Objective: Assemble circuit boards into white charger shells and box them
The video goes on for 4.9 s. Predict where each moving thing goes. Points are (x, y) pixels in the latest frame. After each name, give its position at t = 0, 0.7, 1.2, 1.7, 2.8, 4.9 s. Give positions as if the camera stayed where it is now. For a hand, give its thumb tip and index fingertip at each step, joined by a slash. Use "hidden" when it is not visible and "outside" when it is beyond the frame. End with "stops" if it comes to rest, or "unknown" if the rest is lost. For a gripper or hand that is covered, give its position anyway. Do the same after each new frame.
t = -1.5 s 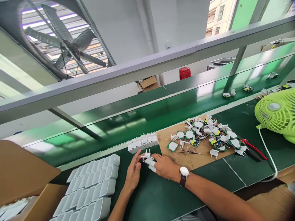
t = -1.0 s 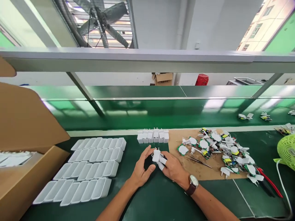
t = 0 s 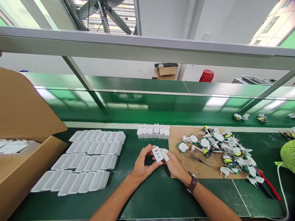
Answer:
white charger with plug cap: (158, 153) (158, 149) (157, 156) (155, 156) (154, 155) (135, 131)
left hand: (159, 162)/(150, 145) (154, 156)/(153, 142) (157, 161)/(157, 154) (159, 163)/(153, 159) (155, 162)/(153, 161) (160, 157)/(155, 150)
right hand: (161, 151)/(153, 152) (159, 154)/(163, 145) (155, 165)/(157, 145) stops

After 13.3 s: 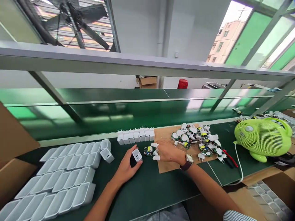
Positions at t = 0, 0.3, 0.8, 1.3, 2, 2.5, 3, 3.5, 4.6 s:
circuit board with yellow transformer and white plug: (149, 151) (149, 151) (148, 148) (148, 146) (144, 152) (143, 152) (142, 151) (143, 152) (139, 152)
left hand: (140, 159)/(136, 146) (140, 159)/(137, 145) (139, 160)/(137, 144) (142, 161)/(135, 143) (141, 158)/(139, 146) (142, 159)/(140, 146) (142, 158)/(141, 146) (142, 158)/(141, 146) (139, 156)/(133, 141)
right hand: (154, 158)/(151, 149) (153, 156)/(149, 147) (154, 152)/(148, 142) (154, 151)/(150, 141) (150, 157)/(145, 146) (149, 157)/(144, 147) (149, 157)/(144, 145) (149, 157)/(144, 145) (144, 160)/(140, 153)

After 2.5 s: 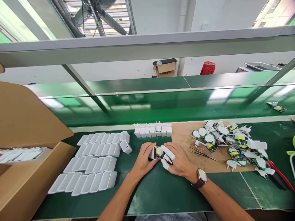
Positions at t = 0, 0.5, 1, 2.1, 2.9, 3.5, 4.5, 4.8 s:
white charger shell: (153, 153) (153, 153) (154, 153) (158, 153) (159, 149) (160, 150) (160, 153) (160, 153)
left hand: (158, 156)/(156, 144) (158, 156)/(157, 144) (158, 156)/(157, 144) (155, 154)/(149, 137) (159, 158)/(148, 139) (153, 150)/(155, 144) (161, 159)/(151, 142) (160, 159)/(151, 144)
right hand: (165, 157)/(160, 147) (166, 157)/(160, 145) (165, 158)/(161, 146) (160, 158)/(156, 150) (164, 155)/(158, 150) (162, 155)/(159, 146) (163, 149)/(157, 149) (161, 147)/(155, 152)

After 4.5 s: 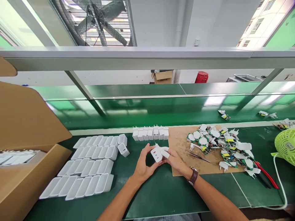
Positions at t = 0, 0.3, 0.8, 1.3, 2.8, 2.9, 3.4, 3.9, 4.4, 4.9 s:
left hand: (158, 160)/(149, 144) (157, 160)/(149, 146) (156, 160)/(151, 142) (155, 158)/(156, 148) (169, 177)/(175, 171) (168, 178)/(174, 173) (165, 175)/(171, 172) (166, 167)/(172, 157) (164, 166)/(169, 163) (156, 161)/(156, 158)
right hand: (160, 151)/(155, 151) (158, 149)/(153, 154) (157, 158)/(160, 150) (156, 162)/(158, 147) (158, 169)/(160, 145) (157, 172)/(159, 145) (156, 177)/(158, 145) (159, 191)/(154, 168) (162, 203)/(152, 181) (161, 159)/(160, 143)

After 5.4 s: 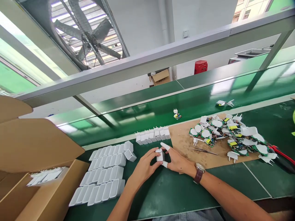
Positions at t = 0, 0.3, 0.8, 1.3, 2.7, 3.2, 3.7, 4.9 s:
white charger shell: (159, 155) (154, 150) (132, 138) (135, 141) hidden hidden hidden hidden
circuit board with white pad and plug: (224, 103) (224, 103) (224, 103) (224, 103) (224, 103) (199, 110) (209, 123) hidden
left hand: (160, 162)/(161, 156) (153, 153)/(151, 152) (133, 140)/(128, 134) (137, 129)/(134, 120) (200, 130)/(196, 126) (195, 114)/(193, 107) (210, 127)/(211, 115) (144, 145)/(144, 132)
right hand: (162, 163)/(159, 143) (164, 164)/(162, 144) (165, 166)/(157, 154) (162, 168)/(162, 167) unknown

